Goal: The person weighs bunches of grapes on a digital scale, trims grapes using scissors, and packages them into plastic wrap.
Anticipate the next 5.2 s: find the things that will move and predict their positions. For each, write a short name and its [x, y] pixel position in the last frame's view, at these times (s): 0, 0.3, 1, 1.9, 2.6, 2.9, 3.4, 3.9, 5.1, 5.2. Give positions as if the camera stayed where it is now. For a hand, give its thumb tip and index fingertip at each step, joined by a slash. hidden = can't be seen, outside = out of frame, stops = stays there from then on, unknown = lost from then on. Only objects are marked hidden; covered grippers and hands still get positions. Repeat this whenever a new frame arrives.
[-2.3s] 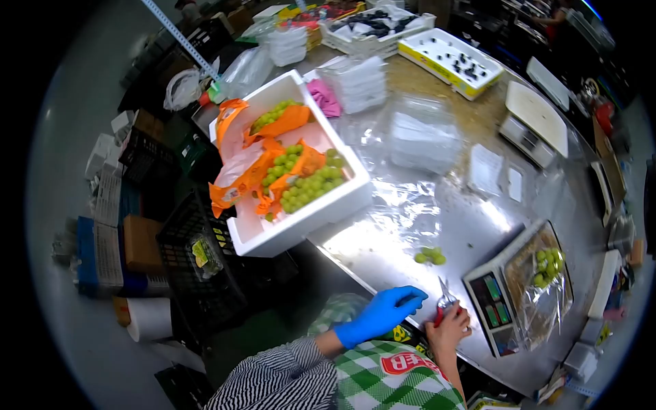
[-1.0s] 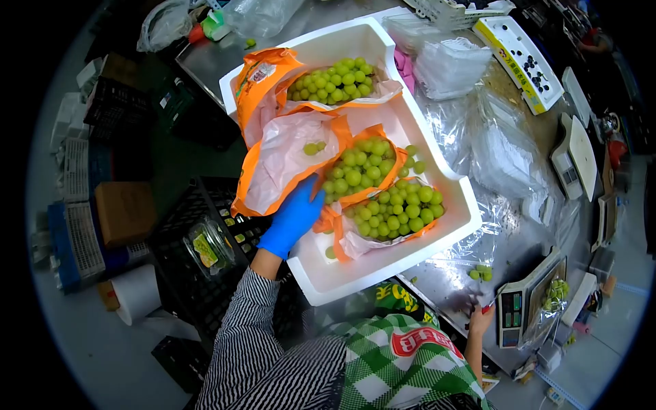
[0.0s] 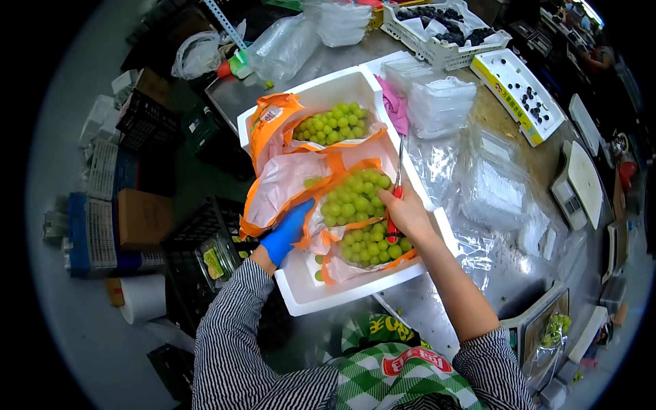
red-handled scissors: [397, 195] [400, 189] [390, 187] [376, 181] [307, 184] [371, 171] [419, 170] [447, 273] [453, 401] [450, 407]
large bunch of green grapes: [356, 198] [360, 197] [350, 194] [344, 205] [302, 183] [308, 199] [282, 224] [389, 248] [462, 358] [463, 362]
orange and white grape bag: [338, 205] [330, 216] [339, 197] [332, 212] [326, 175] [337, 206] [350, 194] stops
left hand: [315, 200]/[325, 198] [308, 202]/[318, 203] [350, 204]/[328, 174] [345, 184]/[337, 185] [291, 165]/[317, 157] [273, 175]/[301, 163] [266, 204]/[294, 191] [342, 213]/[377, 208] [489, 349]/[494, 316] [499, 341]/[519, 309]
right hand: [383, 192]/[393, 196] [386, 184]/[385, 188] [376, 185]/[375, 192] [362, 176]/[364, 184] [318, 203]/[324, 171] [360, 184]/[364, 167] [398, 171]/[413, 159] [426, 274]/[435, 243] [479, 373]/[472, 354] [476, 380]/[469, 361]

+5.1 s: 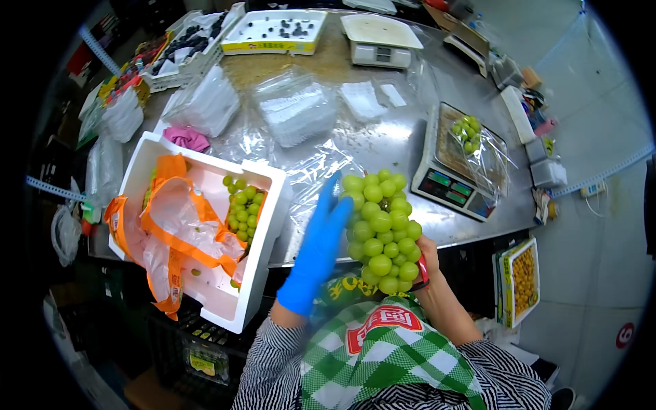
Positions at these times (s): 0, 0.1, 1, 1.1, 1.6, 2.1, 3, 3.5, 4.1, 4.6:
red-handled scissors: [422, 269] [428, 275] [493, 241] [504, 238] [469, 203] [456, 231] [443, 179] [382, 169] [425, 237] [407, 228]
large bunch of green grapes: [381, 232] [387, 234] [444, 199] [441, 199] [436, 187] [429, 201] [369, 219] [367, 222] [383, 222] [404, 245]
left hand: [349, 198]/[337, 175] [350, 183]/[339, 146] [449, 197]/[448, 199] [453, 202]/[448, 199] [410, 188]/[412, 178] [380, 189]/[373, 180] [344, 210]/[370, 194] [358, 221]/[350, 199] [385, 236]/[353, 210] [381, 254]/[394, 227]
right hand: [410, 226]/[381, 220] [416, 233]/[387, 227] [498, 226]/[477, 231] [508, 229]/[488, 228] [459, 202]/[463, 171] [448, 196]/[424, 193] [423, 188]/[421, 173] [370, 186]/[365, 159] [402, 208]/[376, 214] [409, 227]/[373, 233]

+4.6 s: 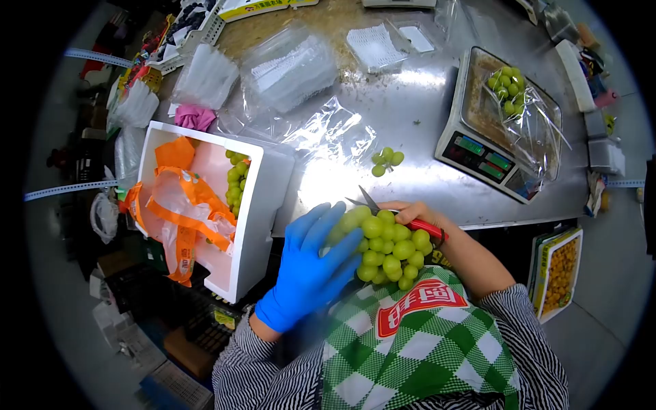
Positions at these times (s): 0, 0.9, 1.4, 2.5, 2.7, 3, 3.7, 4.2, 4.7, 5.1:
red-handled scissors: [402, 218] [390, 232] [388, 231] [386, 234] [385, 233] [379, 235] [382, 219] [382, 213] [378, 217] [381, 222]
large bunch of green grapes: [385, 246] [384, 265] [381, 263] [380, 268] [378, 266] [371, 268] [370, 251] [365, 244] [368, 248] [369, 256]
left hand: [347, 257]/[358, 230] [344, 279]/[351, 260] [343, 275]/[346, 260] [346, 281]/[348, 256] [344, 282]/[341, 247] [336, 287]/[337, 229] [317, 259]/[325, 227] [292, 241]/[286, 230] [318, 251]/[317, 226] [328, 261]/[324, 242]
right hand: [400, 220]/[360, 219] [381, 237]/[347, 235] [380, 235]/[348, 233] [378, 243]/[349, 239] [376, 240]/[347, 238] [367, 243]/[342, 239] [377, 227]/[346, 227] [374, 219]/[345, 217] [368, 221]/[344, 219] [368, 229]/[348, 227]

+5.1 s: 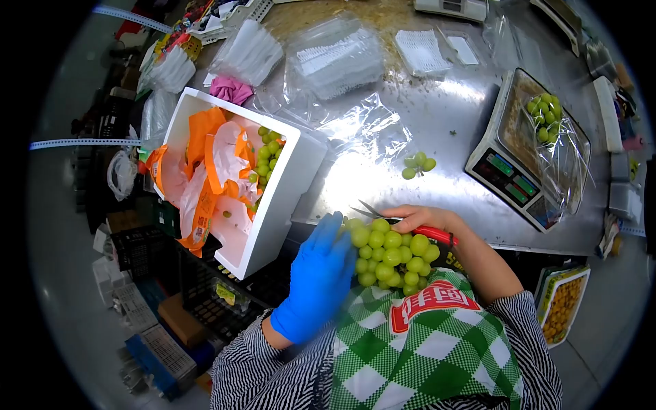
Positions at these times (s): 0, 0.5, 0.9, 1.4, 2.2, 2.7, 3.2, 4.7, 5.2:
red-handled scissors: [406, 224] [411, 228] [410, 225] [410, 224] [418, 218] [429, 223] [424, 220] [462, 230] [383, 219]
large bunch of green grapes: [390, 255] [395, 258] [393, 256] [389, 252] [390, 247] [394, 245] [393, 246] [386, 176] [379, 159]
left hand: [350, 253]/[350, 233] [361, 263]/[354, 245] [357, 263]/[348, 244] [351, 258]/[346, 238] [230, 202]/[217, 186] [419, 286]/[403, 266] [410, 278]/[409, 264] [338, 169]/[375, 154] [338, 162]/[361, 142]
right hand: [393, 228]/[372, 223] [399, 231]/[379, 223] [400, 230]/[377, 228] [397, 227]/[374, 224] [405, 219]/[382, 214] [404, 221]/[381, 213] [405, 222]/[379, 214] [460, 221]/[448, 200] [386, 223]/[377, 197]

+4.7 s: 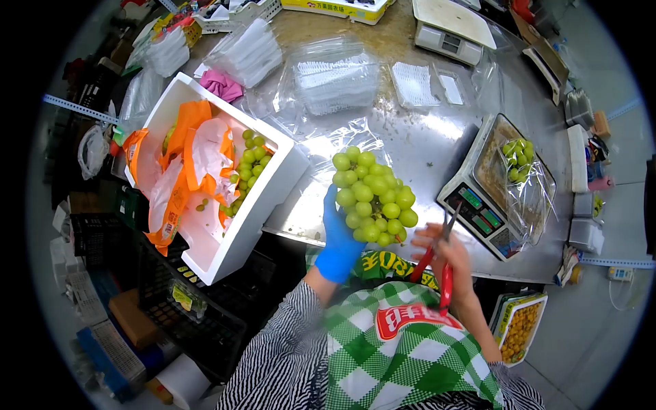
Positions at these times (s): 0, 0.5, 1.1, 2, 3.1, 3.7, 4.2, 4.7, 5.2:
red-handled scissors: [439, 252] [375, 236] [286, 142] [412, 262] [435, 221] [430, 227] [423, 229] [411, 227] [402, 227]
large bunch of green grapes: [373, 197] [371, 180] [336, 191] [384, 219] [420, 176] [413, 185] [409, 184] [392, 186] [380, 185]
left hand: [329, 185]/[363, 175] [333, 178]/[356, 162] [303, 167]/[334, 154] [362, 193]/[368, 185] [396, 222]/[385, 215] [396, 229]/[382, 224] [393, 230]/[380, 222] [371, 226]/[366, 220] [364, 229]/[354, 220]
right hand: [439, 244]/[428, 225] [375, 240]/[375, 215] [263, 155]/[270, 128] [420, 213]/[381, 206] [439, 209]/[426, 170] [432, 216]/[419, 177] [429, 208]/[412, 177] [415, 204]/[397, 180] [406, 198]/[383, 180]

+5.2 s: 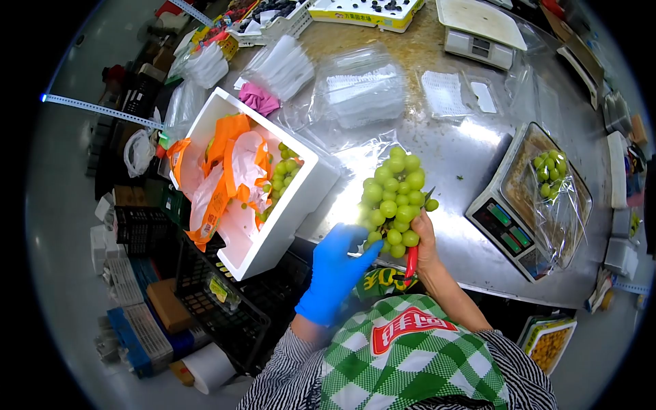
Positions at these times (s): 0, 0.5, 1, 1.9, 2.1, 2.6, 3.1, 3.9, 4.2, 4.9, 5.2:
red-handled scissors: [415, 244] [401, 253] [385, 251] [425, 235] [421, 237] [420, 236] [407, 226] [411, 227] [417, 238] [410, 261] [431, 243]
large bunch of green grapes: [394, 202] [371, 204] [353, 220] [372, 221] [376, 227] [382, 231] [379, 226] [369, 221] [369, 218] [369, 223] [364, 217]
left hand: [374, 244]/[365, 235] [281, 210]/[271, 196] [317, 198]/[351, 187] [341, 196]/[375, 192] [349, 200]/[381, 198] [355, 203]/[388, 203] [353, 195]/[388, 196] [338, 195]/[376, 190] [328, 196]/[367, 189] [332, 204]/[367, 195] [325, 206]/[354, 192]
right hand: [418, 216]/[402, 196] [402, 207]/[373, 202] [380, 234]/[370, 222] [453, 233]/[423, 201] [449, 232]/[420, 205] [449, 226]/[425, 205] [433, 214]/[411, 193] [441, 221]/[422, 200] [444, 240]/[421, 214] [437, 267]/[412, 237] [458, 255]/[426, 220]

